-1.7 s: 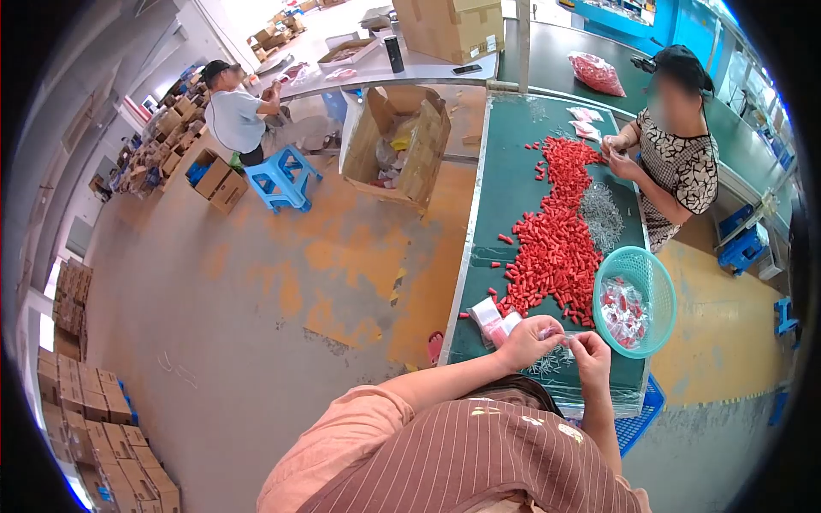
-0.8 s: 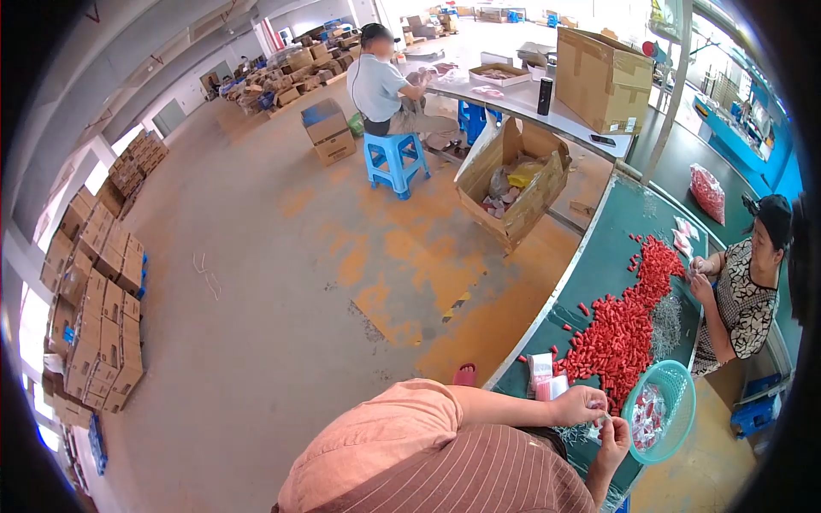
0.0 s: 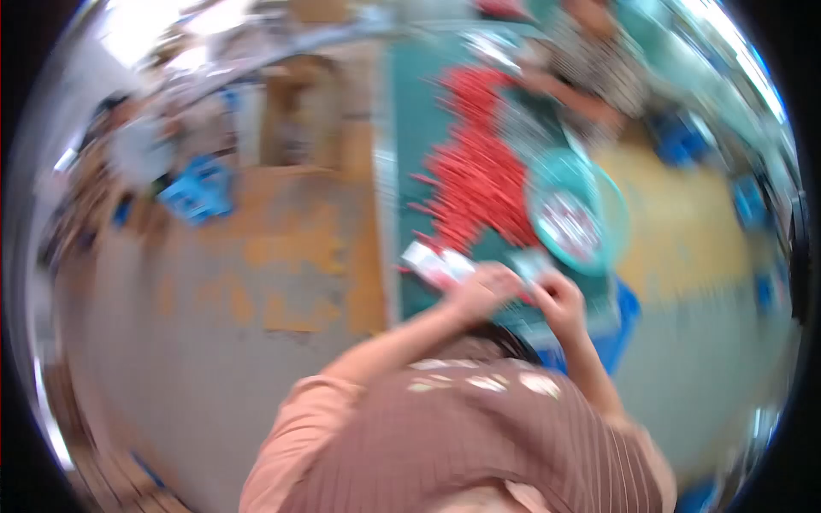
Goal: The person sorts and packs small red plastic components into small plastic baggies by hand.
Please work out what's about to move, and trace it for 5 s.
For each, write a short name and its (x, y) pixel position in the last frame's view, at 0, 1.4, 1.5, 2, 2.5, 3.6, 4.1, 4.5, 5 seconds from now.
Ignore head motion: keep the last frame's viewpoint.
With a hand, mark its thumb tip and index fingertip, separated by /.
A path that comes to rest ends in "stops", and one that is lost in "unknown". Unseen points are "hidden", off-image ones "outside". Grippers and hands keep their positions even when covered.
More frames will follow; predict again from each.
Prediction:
small clear plastic baggie: hidden (501, 261) (501, 260) (501, 271) (503, 272) (496, 264) (474, 260) (464, 260) (463, 261)
left hand: (516, 294)/(513, 288) (495, 267)/(500, 266) (497, 269)/(501, 267) (497, 271)/(495, 271) (498, 276)/(495, 275) (494, 266)/(488, 268) (465, 264)/(462, 266) (459, 266)/(456, 269) (457, 266)/(455, 267)
right hand: (534, 287)/(538, 296) (516, 270)/(515, 270) (511, 272)/(510, 272) (510, 277)/(511, 275) (516, 273)/(515, 270) (501, 274)/(501, 274) (485, 287)/(485, 281) (478, 288)/(478, 285) (494, 281)/(491, 276)

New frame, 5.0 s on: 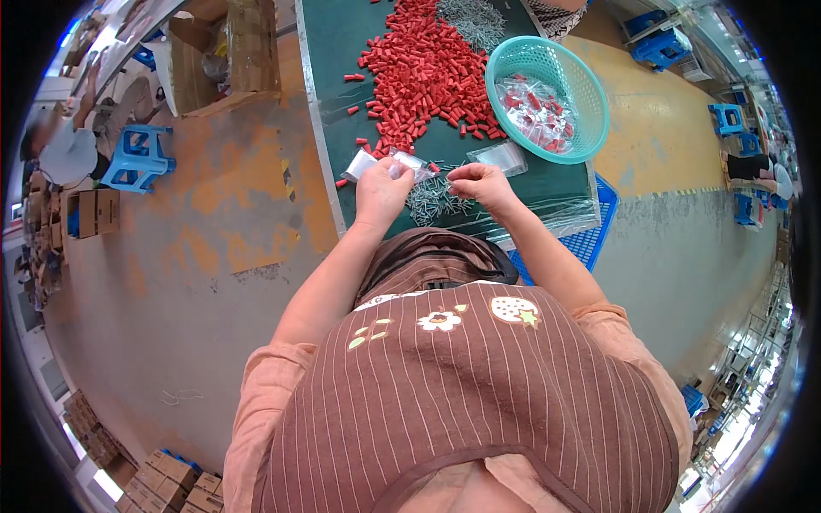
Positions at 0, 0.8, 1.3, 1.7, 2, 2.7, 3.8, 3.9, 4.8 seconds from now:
small clear plastic baggie: (413, 165) (411, 167) (424, 176) (428, 178) (432, 178) (443, 178) (372, 164) (375, 163) (415, 163)
left hand: (406, 172)/(404, 174) (422, 176)/(412, 177) (435, 180)/(425, 178) (438, 182)/(428, 182) (439, 182)/(429, 182) (432, 176)/(428, 172) (377, 175)/(375, 180) (381, 171)/(379, 176) (423, 161)/(419, 161)
right hand: (454, 184)/(450, 178) (467, 177)/(463, 171) (450, 186)/(447, 178) (454, 189)/(451, 184) (460, 185)/(458, 188) (452, 163)/(446, 158) (428, 135)/(429, 132) (434, 136)/(435, 130) (441, 172)/(436, 156)

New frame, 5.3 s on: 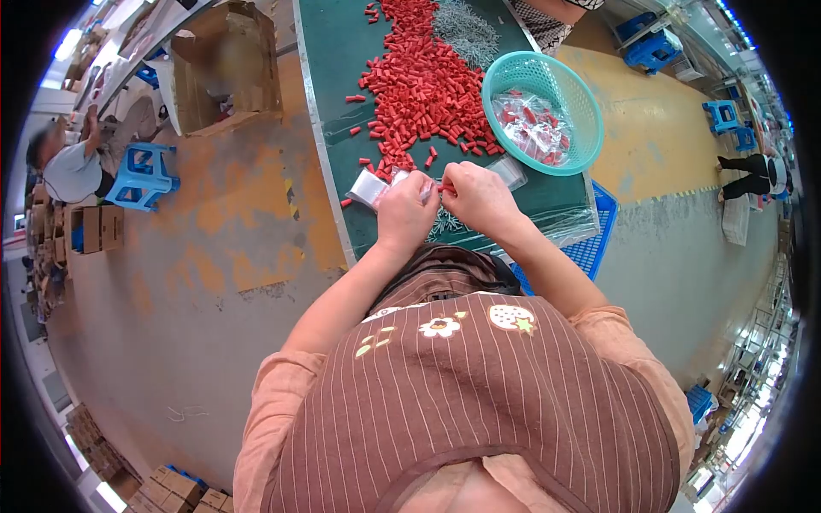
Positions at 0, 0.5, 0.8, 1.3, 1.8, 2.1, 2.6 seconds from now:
small clear plastic baggie: (428, 190) (426, 189) (432, 191) (447, 194) (453, 189) (447, 187) (463, 195)
small red plastic components: (444, 187) (440, 189) (446, 195) (455, 205) (455, 195) hidden hidden
left hand: (435, 187)/(428, 186) (433, 188)/(426, 188) (437, 190)/(433, 193) (445, 201)/(445, 203) (444, 190)/(442, 189) (440, 188)/(436, 188) (459, 195)/(459, 196)
right hand: (447, 189)/(453, 185) (447, 193)/(440, 185) (450, 202)/(448, 195) (464, 188)/(461, 177) (465, 186)/(465, 169) (468, 195)/(470, 180) (482, 205)/(481, 191)

